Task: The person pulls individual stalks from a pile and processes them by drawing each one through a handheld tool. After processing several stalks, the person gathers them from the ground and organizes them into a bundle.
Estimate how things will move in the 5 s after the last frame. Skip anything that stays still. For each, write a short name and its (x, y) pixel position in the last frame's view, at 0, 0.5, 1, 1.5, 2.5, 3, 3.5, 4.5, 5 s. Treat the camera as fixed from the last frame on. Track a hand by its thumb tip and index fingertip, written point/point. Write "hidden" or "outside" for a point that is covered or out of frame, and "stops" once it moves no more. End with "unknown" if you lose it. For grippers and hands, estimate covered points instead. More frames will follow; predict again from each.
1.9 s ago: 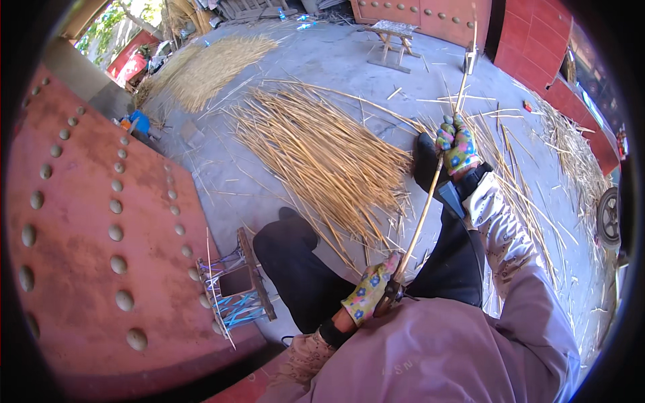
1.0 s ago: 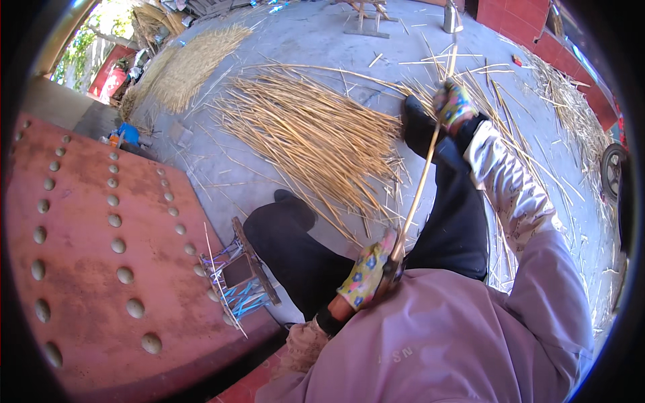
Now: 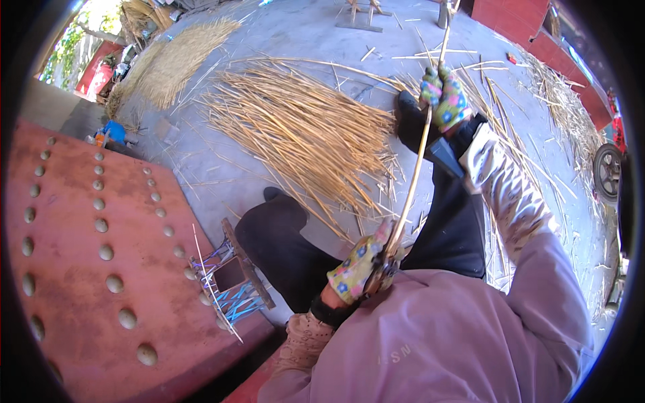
wooden and metal stalk-splitting tool: (386, 264) (381, 262) (387, 274) (353, 187) (327, 150) (270, 155) (227, 179) (251, 191) (272, 173)
long dry reed stalk: (428, 121) (428, 123) (428, 131) (339, 127) (335, 159) (326, 181) (337, 188) hidden hidden
left hand: (384, 266)/(384, 236) (383, 261)/(383, 227) (385, 233)/(399, 252) (328, 162)/(350, 175) (291, 149)/(316, 142) (254, 165)/(276, 156) (217, 186)/(227, 176) (233, 196)/(252, 194) (246, 160)/(273, 162)
right hand: (442, 65)/(435, 73) (441, 65)/(434, 75) (437, 71)/(433, 81) (393, 101)/(370, 117) (400, 189)/(393, 203) (458, 238)/(449, 242) (451, 213)/(448, 216) (330, 231)/(328, 222) (338, 192)/(329, 189)

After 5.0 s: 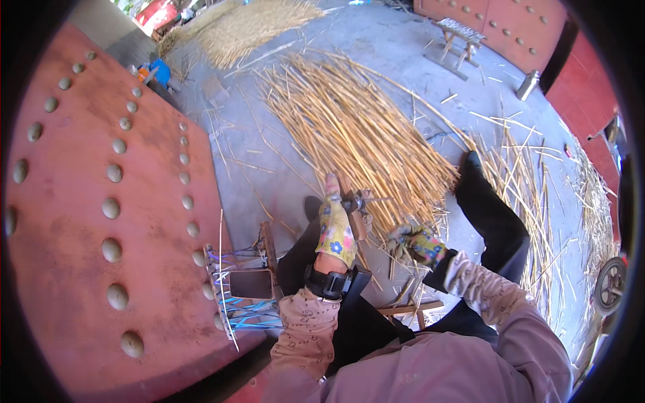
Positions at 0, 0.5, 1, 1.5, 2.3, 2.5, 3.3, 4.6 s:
wooden and metal stalk-splitting tool: (354, 205) (434, 291) (446, 316) (462, 308) (449, 189) (364, 141) (263, 162) (370, 185)
long dry reed stalk: hidden (448, 189) (521, 190) (510, 199) (410, 98) (392, 174) (459, 221) hidden
left hand: (331, 179)/(357, 191) (435, 264)/(445, 259) (459, 284)/(460, 298) (467, 293)/(463, 303) (420, 156)/(440, 177) (333, 122)/(370, 133) (236, 156)/(261, 155) (343, 163)/(369, 173)
right hand: (402, 241)/(390, 232) (479, 244)/(448, 230) (543, 157)/(534, 153) (505, 196)/(495, 209) (465, 250)/(449, 255) (493, 291)/(488, 297) (518, 272)/(510, 268) (398, 244)/(393, 241)

